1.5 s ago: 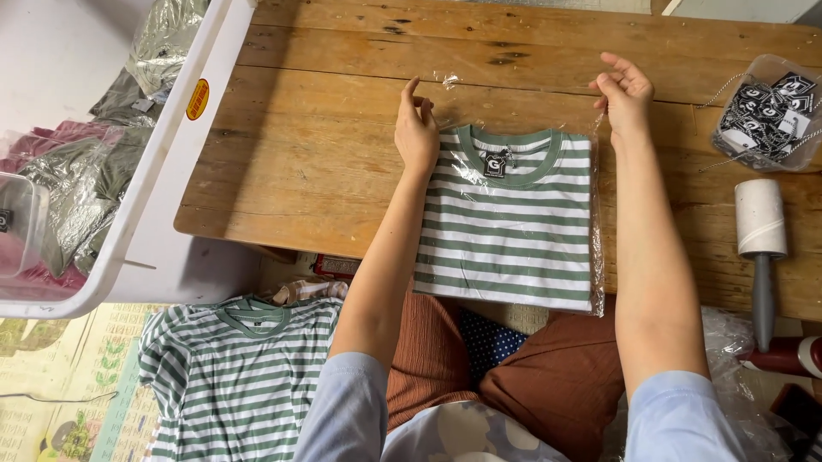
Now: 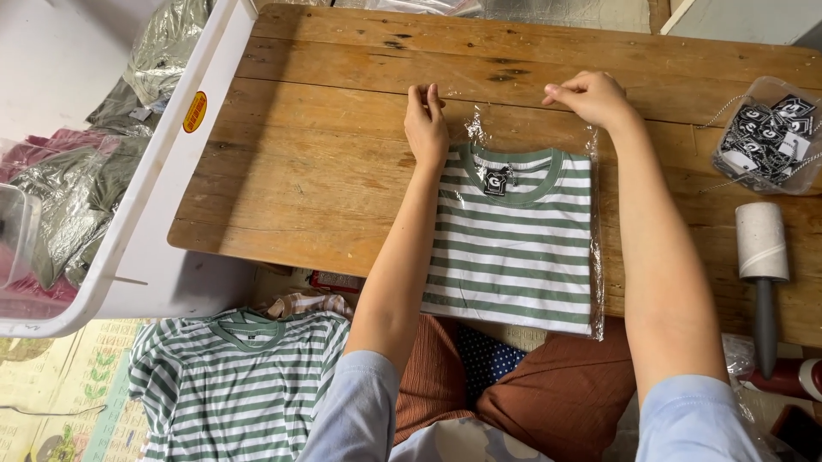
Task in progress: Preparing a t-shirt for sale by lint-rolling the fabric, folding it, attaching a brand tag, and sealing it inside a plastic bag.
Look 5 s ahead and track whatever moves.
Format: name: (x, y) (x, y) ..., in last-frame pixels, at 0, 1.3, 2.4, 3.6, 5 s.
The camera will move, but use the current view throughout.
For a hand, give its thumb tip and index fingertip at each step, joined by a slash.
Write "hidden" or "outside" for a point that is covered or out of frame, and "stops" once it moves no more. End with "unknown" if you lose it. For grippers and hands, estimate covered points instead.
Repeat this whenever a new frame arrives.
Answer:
folded green striped t-shirt in clear plastic bag: (510, 237) (506, 235) (510, 242) (528, 207) (529, 208)
left hand: (435, 87)/(435, 93) (434, 106)/(404, 120) (439, 167)/(436, 139) (537, 148)/(501, 115) (518, 151)/(491, 115)
right hand: (545, 87)/(549, 98) (603, 151)/(614, 139) (588, 193)/(592, 167) (545, 151)/(579, 117) (567, 153)/(581, 129)

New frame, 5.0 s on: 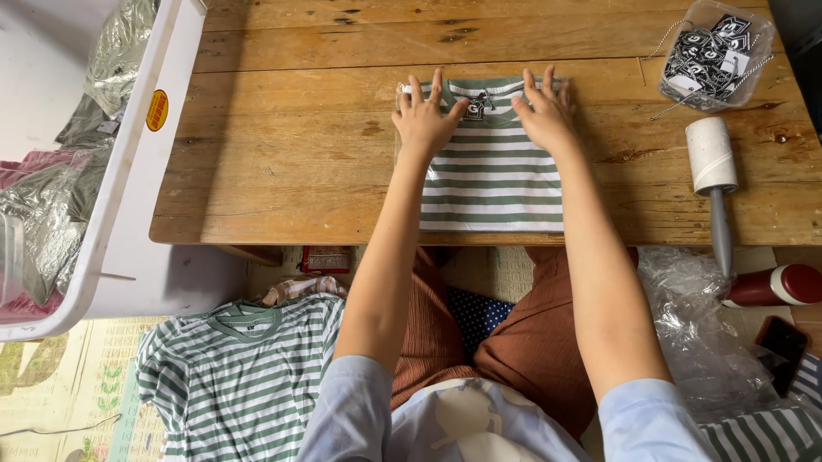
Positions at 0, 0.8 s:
left hand: (469, 102)/(439, 73) (435, 115)/(408, 81)
right hand: (512, 94)/(524, 72) (563, 100)/(593, 77)

